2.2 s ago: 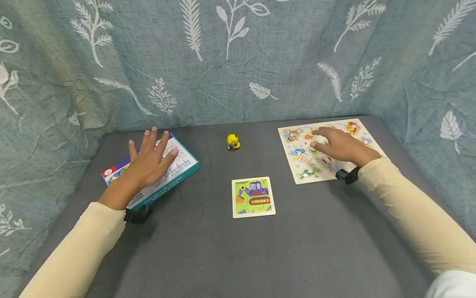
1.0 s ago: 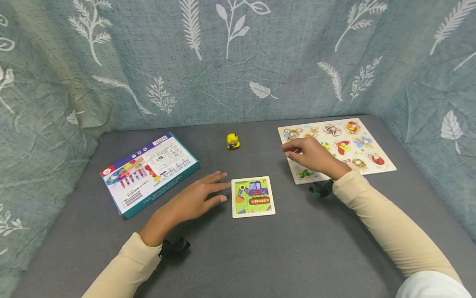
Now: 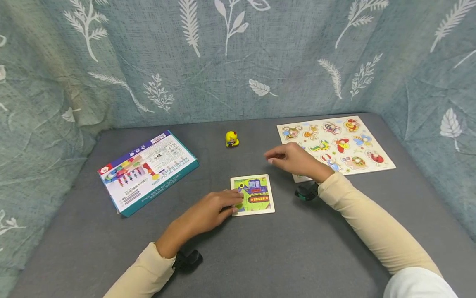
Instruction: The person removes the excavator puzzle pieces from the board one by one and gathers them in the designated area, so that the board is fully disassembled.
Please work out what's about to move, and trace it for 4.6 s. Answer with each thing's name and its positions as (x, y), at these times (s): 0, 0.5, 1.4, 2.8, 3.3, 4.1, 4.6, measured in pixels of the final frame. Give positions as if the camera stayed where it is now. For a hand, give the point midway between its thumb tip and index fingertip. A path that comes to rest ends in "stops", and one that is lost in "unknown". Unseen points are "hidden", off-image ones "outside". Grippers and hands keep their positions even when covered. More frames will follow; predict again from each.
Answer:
right hand: (257, 159) (246, 166) (232, 177) (229, 178) stops

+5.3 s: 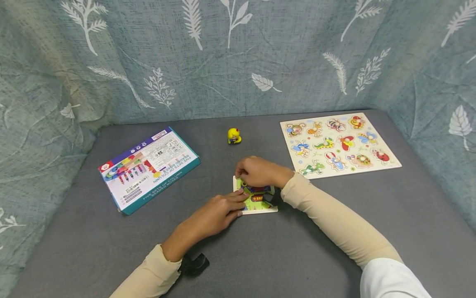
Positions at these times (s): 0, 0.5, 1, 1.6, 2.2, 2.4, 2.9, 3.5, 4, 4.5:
green jigsaw piece with excavator arm joint: (241, 183) (241, 182) (242, 181) (244, 178) (254, 177) (258, 175) (269, 177) (278, 180) (280, 186) (280, 190)
right hand: (230, 175) (231, 177) (232, 176) (234, 174) (243, 171) (247, 170) (258, 171) (266, 174) (269, 180) (269, 185)

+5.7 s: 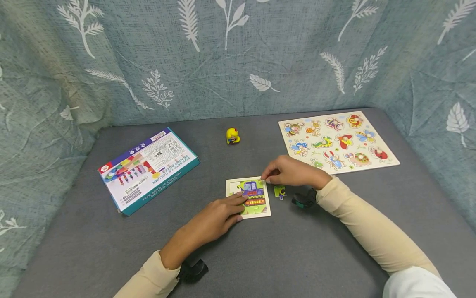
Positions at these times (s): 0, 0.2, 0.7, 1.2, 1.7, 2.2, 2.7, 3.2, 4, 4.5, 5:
right hand: (255, 179) (249, 179) (238, 180) (236, 181) (233, 182) (230, 182) (230, 182) (230, 183) (231, 179) (234, 181) (237, 178)

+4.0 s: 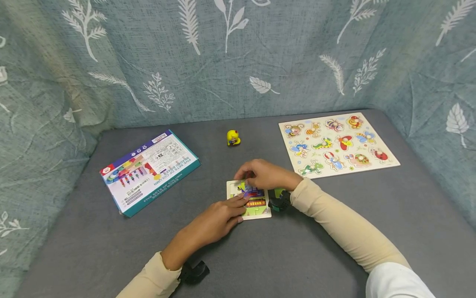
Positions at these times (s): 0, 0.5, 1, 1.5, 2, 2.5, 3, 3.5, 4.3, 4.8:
green and blue jigsaw piece with cab window: (245, 186) (247, 185) (249, 182) (251, 182) (256, 183) (262, 183) (273, 183) (281, 183) (292, 187) (295, 191)
right hand: (232, 180) (235, 182) (237, 180) (240, 178) (244, 178) (249, 178) (260, 179) (269, 177) (280, 182) (282, 186)

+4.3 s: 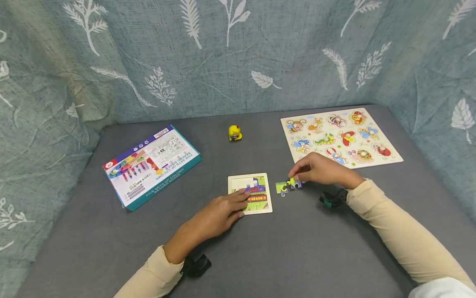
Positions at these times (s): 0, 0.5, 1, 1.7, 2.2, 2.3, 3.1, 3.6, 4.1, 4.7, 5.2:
left hand: (238, 207) (238, 207) (238, 207) (240, 205) (247, 205) stops
right hand: (282, 178) (284, 182) (285, 178) (278, 174) (267, 173) (265, 173) (249, 177) (246, 179) (243, 179) stops

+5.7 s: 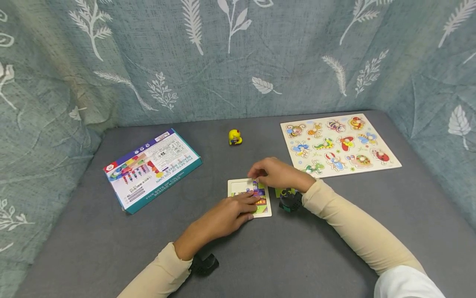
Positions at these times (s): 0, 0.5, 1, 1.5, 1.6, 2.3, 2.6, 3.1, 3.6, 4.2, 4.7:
green jigsaw piece with purple cab rear: (259, 185) (259, 186) (259, 186) (264, 184) (266, 185) (277, 182) (282, 182) (291, 181) (301, 183) (309, 185) (312, 189)
right hand: (243, 179) (244, 181) (244, 183) (250, 179) (252, 179) (262, 177) (267, 177) (277, 176) (285, 178) (294, 180) (298, 183)

